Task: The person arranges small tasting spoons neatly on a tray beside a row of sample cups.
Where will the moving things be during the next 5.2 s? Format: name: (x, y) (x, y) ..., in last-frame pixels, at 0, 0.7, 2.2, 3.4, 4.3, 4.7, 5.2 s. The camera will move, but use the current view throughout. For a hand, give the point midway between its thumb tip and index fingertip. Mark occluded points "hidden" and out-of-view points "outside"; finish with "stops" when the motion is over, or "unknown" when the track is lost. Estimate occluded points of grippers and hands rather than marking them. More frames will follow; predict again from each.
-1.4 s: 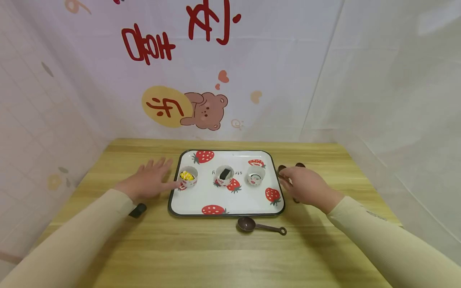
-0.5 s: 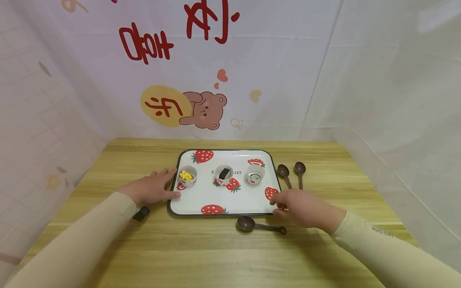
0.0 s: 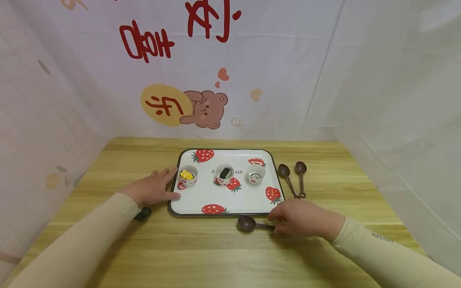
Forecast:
brown tasting spoon: (260, 226) (260, 227) (256, 220) (249, 185) (231, 176) (226, 176) (222, 176)
right hand: (274, 231) (276, 237) (274, 229) (259, 203) (237, 197) (232, 197) (227, 196)

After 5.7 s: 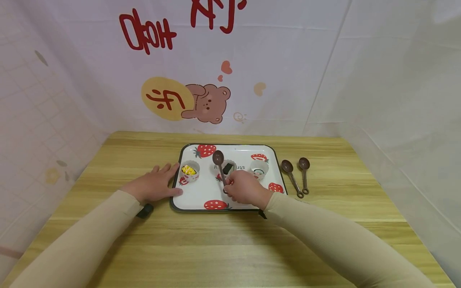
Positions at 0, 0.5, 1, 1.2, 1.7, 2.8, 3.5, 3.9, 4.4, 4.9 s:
right hand: (226, 192) (220, 195) (219, 195) (219, 196) (220, 197) (224, 195) (271, 175) (291, 179) (294, 187) (297, 190)

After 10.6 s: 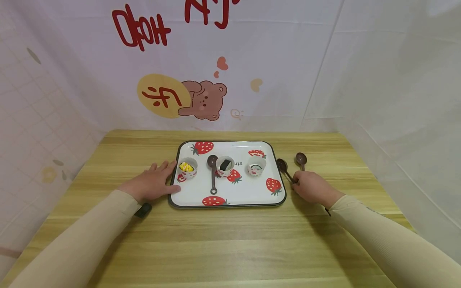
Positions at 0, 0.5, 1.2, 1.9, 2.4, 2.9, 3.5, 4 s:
brown tasting spoon: (289, 176) (289, 173) (286, 165) (270, 164) (260, 168) (257, 169) stops
right hand: (294, 187) (295, 185) (289, 178) (273, 179) (264, 182) (260, 184) (259, 187) (259, 187)

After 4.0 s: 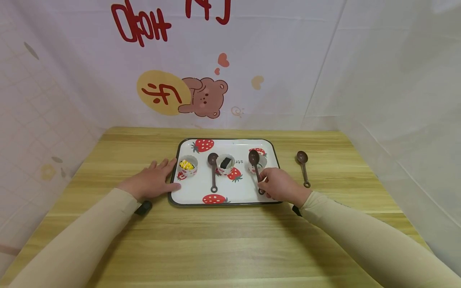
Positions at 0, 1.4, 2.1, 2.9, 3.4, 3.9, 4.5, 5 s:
brown tasting spoon: (257, 170) (258, 170) (257, 171) (247, 170) (242, 173) stops
right hand: (260, 186) (260, 187) (260, 186) (250, 187) (246, 189) (247, 189) (264, 179) (306, 172)

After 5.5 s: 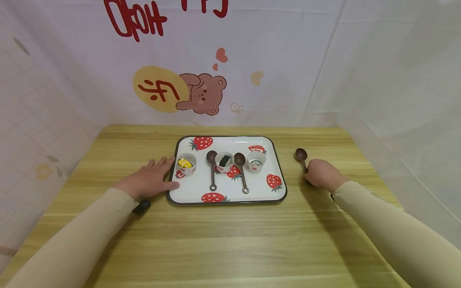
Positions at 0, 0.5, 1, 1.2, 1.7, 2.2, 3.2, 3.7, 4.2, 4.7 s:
brown tasting spoon: (304, 166) (303, 165) (297, 155) (291, 153) (281, 157) (275, 159) (274, 160) (272, 161) stops
right hand: (309, 178) (308, 179) (299, 167) (293, 166) (283, 170) (278, 172) (277, 172) (274, 173) (273, 175) (273, 177)

